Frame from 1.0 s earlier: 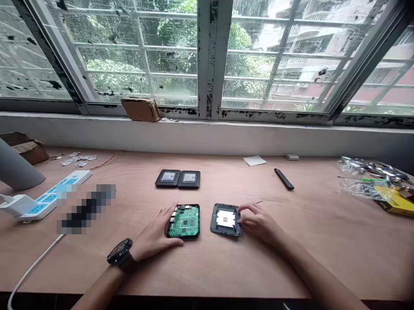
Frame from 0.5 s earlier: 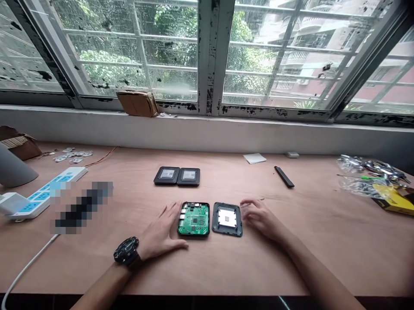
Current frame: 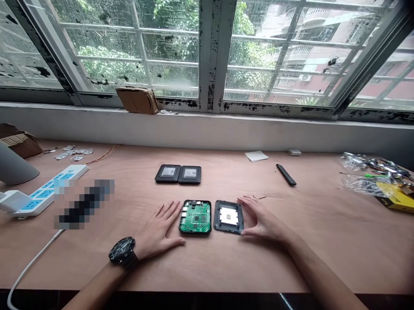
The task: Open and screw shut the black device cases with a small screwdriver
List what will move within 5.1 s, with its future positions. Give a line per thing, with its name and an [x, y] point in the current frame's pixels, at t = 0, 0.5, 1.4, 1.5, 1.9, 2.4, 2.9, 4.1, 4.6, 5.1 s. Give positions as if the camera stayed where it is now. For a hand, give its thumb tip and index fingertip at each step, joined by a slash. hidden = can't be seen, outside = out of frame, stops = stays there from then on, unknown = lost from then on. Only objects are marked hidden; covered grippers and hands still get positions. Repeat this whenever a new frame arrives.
black case base with green circuit board: [195, 217] [195, 217] [195, 217] [195, 217] [195, 217] [195, 217] [195, 217] [193, 229] [194, 238] [191, 233]
black case lid with label and metal plate: [228, 216] [228, 216] [258, 196] [244, 195] [205, 217] [205, 216] [207, 217] [208, 216] [211, 220] [211, 219]
small red-handled screwdriver: [261, 198] [261, 198] [261, 198] [261, 198] [261, 198] [261, 198] [261, 198] hidden [238, 194] [232, 195]
left hand: [183, 241]/[183, 204] [184, 240]/[184, 205] [192, 233]/[198, 201] [189, 210]/[193, 197] [184, 199]/[187, 196] [186, 203]/[190, 198] [184, 201]/[187, 197] [197, 228]/[202, 212] [203, 231]/[206, 209] [200, 228]/[205, 208]
right hand: [243, 234]/[238, 199] [241, 240]/[237, 197] [276, 183]/[251, 171] [252, 181]/[234, 172] [198, 238]/[194, 203] [195, 237]/[195, 202] [207, 250]/[203, 199] [246, 205]/[241, 198] [235, 193]/[234, 187] [228, 196]/[227, 189]

